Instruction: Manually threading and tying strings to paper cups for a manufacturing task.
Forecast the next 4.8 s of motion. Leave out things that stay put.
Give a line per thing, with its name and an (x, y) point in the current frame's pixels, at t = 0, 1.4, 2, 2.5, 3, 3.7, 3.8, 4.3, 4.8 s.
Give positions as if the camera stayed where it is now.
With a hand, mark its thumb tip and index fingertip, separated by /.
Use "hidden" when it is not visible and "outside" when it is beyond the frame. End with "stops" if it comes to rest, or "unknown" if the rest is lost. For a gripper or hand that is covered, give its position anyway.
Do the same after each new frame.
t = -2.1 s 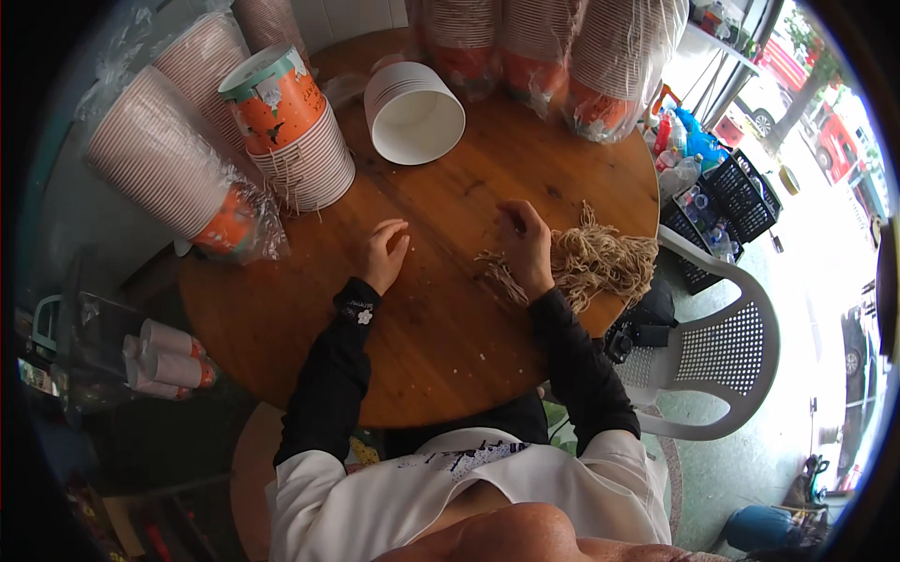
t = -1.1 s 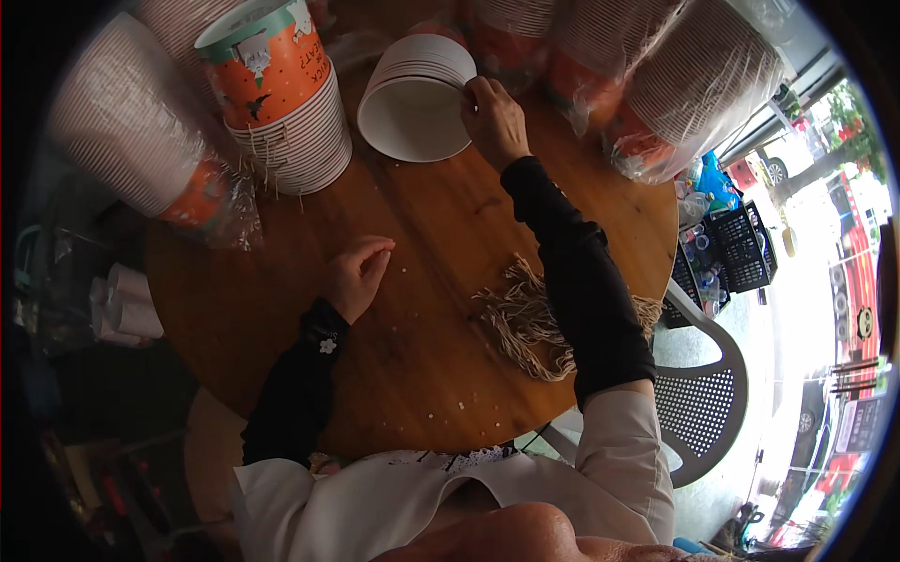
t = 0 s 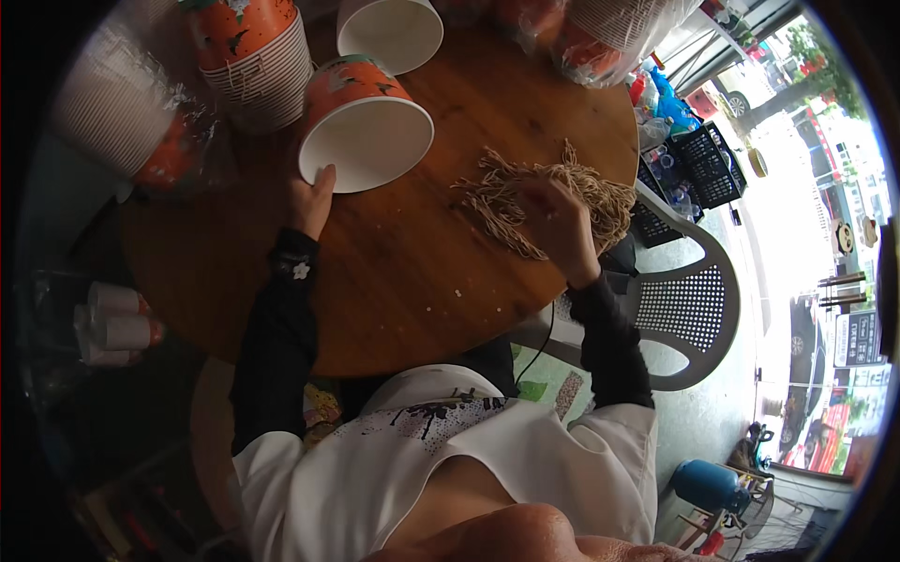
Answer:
orange printed paper cup: (363, 129) (381, 119) stops
bundle of brown twine strings: (546, 201) (582, 143) stops
single twine string: hidden (507, 163) (514, 166) (509, 167) (489, 175) (432, 190) (478, 172) (488, 164) (472, 167)
left hand: (330, 158)/(319, 140) (469, 178)/(474, 168) (494, 163)/(497, 159) (484, 165)/(483, 162) (468, 183)/(473, 172) (376, 228)/(379, 218) (391, 210)/(395, 199) (373, 179)/(382, 193) (389, 194)/(385, 205)
right hand: (524, 201)/(527, 188) (544, 171)/(544, 158) (528, 177)/(532, 169) (530, 175)/(533, 168) (535, 178)/(525, 166) (461, 172)/(451, 162) (418, 198)/(408, 190) (415, 182)/(413, 182) (405, 200)/(404, 196)

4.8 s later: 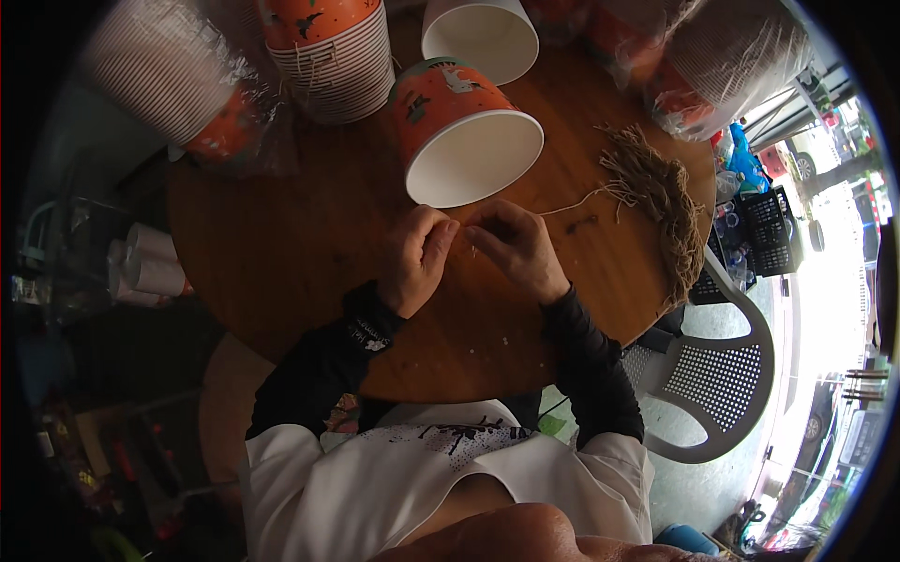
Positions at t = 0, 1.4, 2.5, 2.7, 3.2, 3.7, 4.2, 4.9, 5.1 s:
orange printed paper cup: (464, 135) (430, 130) (415, 123) (428, 126) (431, 129) (445, 132) (444, 137) (438, 123) (447, 125)
single twine string: (548, 212) (559, 212) (545, 213) (548, 212) (549, 211) (552, 212) (555, 213) (528, 184) (561, 203)
left hand: (455, 223)/(449, 233) (445, 209)/(453, 189) (441, 202)/(437, 185) (447, 201)/(446, 189) (455, 206)/(454, 192) (451, 213)/(456, 180) (445, 204)/(457, 197) (432, 211)/(436, 206) (440, 213)/(444, 205)
right hand: (472, 233)/(470, 228) (482, 191)/(480, 191) (466, 211)/(467, 211) (467, 198)/(471, 197) (468, 197)/(472, 195) (468, 200)/(475, 194) (472, 208)/(480, 200) (462, 208)/(471, 194) (482, 187)/(495, 171)

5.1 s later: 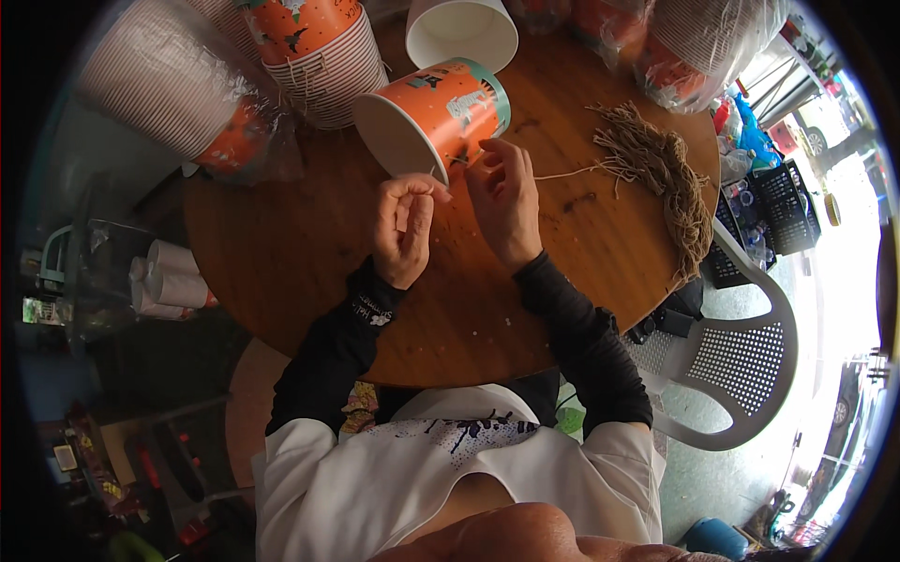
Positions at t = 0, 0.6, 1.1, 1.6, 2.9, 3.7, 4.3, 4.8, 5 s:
orange printed paper cup: (432, 117) (465, 108) (490, 107) (496, 115) (511, 119) (509, 113) (512, 116) (510, 116) (516, 122)
single twine string: (546, 177) (573, 173) (506, 168) (493, 210) (497, 209) (509, 225) (506, 222) (499, 206) (490, 187)
left hand: (429, 197)/(431, 189) (440, 135)/(438, 130) (490, 173)/(491, 167) (470, 159)/(480, 164) (497, 178)/(501, 171) (484, 166)/(498, 165) (483, 170)/(487, 160) (470, 162)/(481, 172) (470, 158)/(485, 167)
right hand: (473, 173)/(484, 156) (509, 165)/(509, 156) (515, 166)/(513, 154) (511, 170)/(512, 154) (496, 174)/(507, 167) (503, 170)/(509, 157) (502, 173)/(507, 163) (497, 174)/(499, 164) (495, 175)/(499, 161)

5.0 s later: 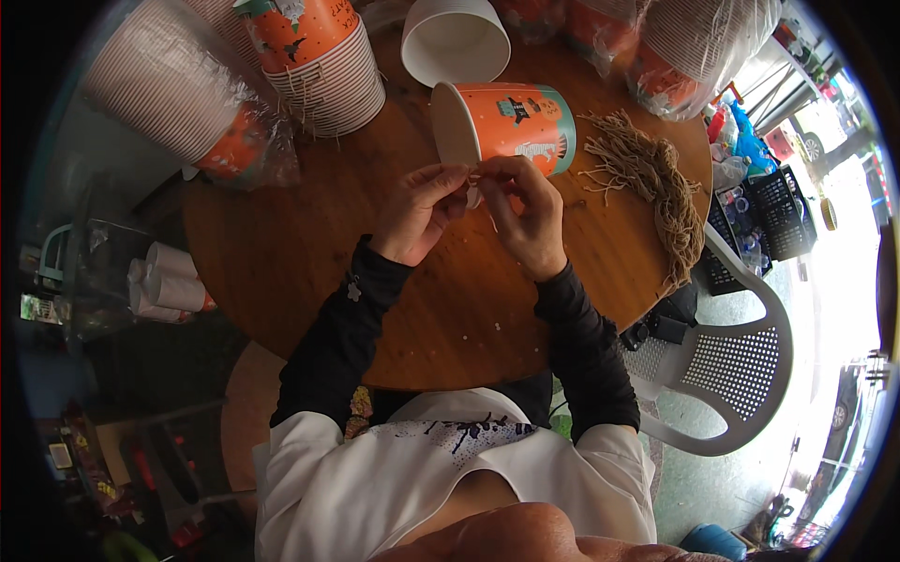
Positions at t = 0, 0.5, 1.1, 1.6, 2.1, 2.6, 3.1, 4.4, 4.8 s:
orange printed paper cup: (503, 131) (495, 119) (498, 129) (497, 125) (496, 117) (498, 119) (462, 215) (496, 252) (428, 185)
single twine string: (478, 194) (489, 212) (481, 175) (482, 173) (477, 174) (496, 191) (549, 116) (518, 129) (521, 171)
left hand: (459, 166)/(474, 175) (467, 171)/(472, 171) (460, 165)/(459, 161) (459, 168)/(455, 174) (470, 183)/(482, 163) (474, 175)/(476, 168) (429, 174)/(422, 170) (466, 174)/(458, 173) (390, 117)/(389, 108)
right hand: (483, 183)/(486, 169) (502, 168)/(503, 165) (498, 166)/(496, 168) (514, 162)/(513, 165) (488, 179)/(491, 177) (540, 159)/(551, 146) (700, 77)/(699, 59) (607, 59)/(616, 46) (690, 267)/(661, 242)

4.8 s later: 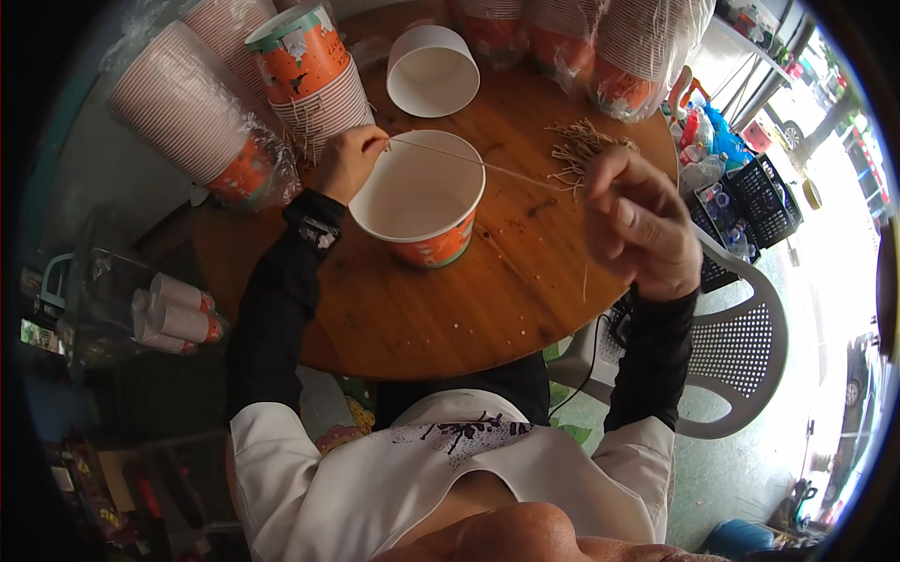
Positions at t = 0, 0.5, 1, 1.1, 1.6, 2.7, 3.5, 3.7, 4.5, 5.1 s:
orange printed paper cup: (419, 197) (422, 192) (422, 192) (422, 192) (422, 192) (429, 202) (436, 205) (434, 202) (436, 197) (440, 190)
single twine string: (489, 166) (449, 205) (450, 211) (463, 242) (453, 228) (503, 218) (498, 222) (483, 239) (470, 235) (475, 228)
left hand: (385, 138)/(384, 131) (440, 234)/(468, 248) (482, 278)/(465, 278) (480, 284)/(463, 286) (475, 285)/(460, 284) (440, 235)/(447, 213) (456, 253)/(459, 239) (454, 250)/(451, 239) (448, 236)/(458, 212) (446, 221)/(459, 206)
right hand: (614, 196)/(589, 184) (531, 200)/(515, 194) (508, 270)/(495, 257) (494, 284)/(480, 278) (486, 294)/(485, 280) (528, 226)/(518, 221) (513, 232)/(502, 230) (499, 244)/(490, 243) (479, 240)/(476, 236) (469, 233)/(477, 233)

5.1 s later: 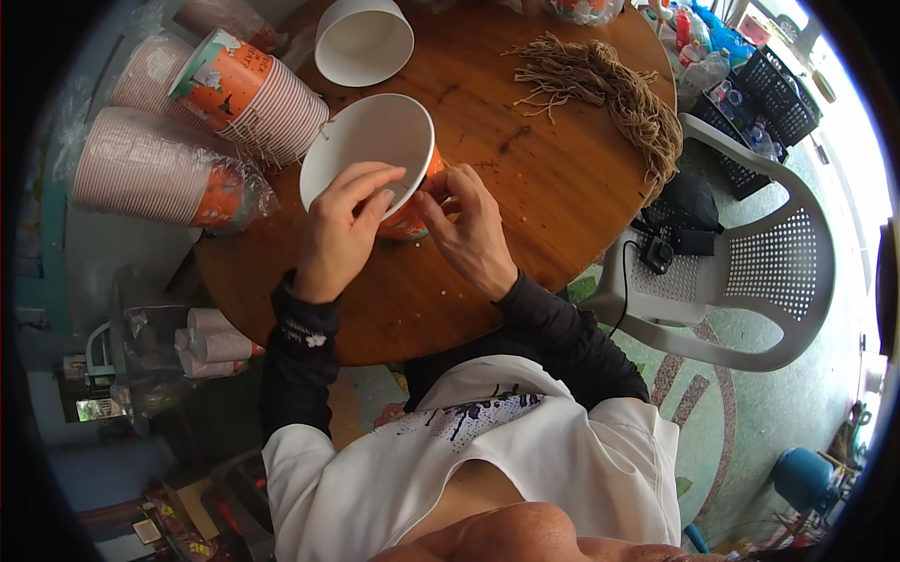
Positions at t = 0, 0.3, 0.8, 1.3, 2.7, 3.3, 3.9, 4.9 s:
orange printed paper cup: (374, 160) (365, 160) (368, 163) (353, 178) (367, 169) stops
single twine string: (426, 187) (408, 195) (409, 194) (415, 196) (388, 192) (368, 192) (368, 164) (409, 158)
left hand: (385, 191)/(396, 171) (399, 189)/(403, 181) (406, 193)/(413, 186) (407, 190)/(412, 185) (377, 189)/(381, 180) (374, 193)/(368, 175) (364, 179)/(371, 180) (371, 169)/(381, 174)
right hand: (421, 194)/(432, 191) (422, 203)/(428, 191) (425, 206)/(427, 193) (426, 209)/(426, 194) (383, 186)/(380, 169) (371, 185)/(363, 170) (384, 182)/(370, 172) (427, 218)/(399, 209)

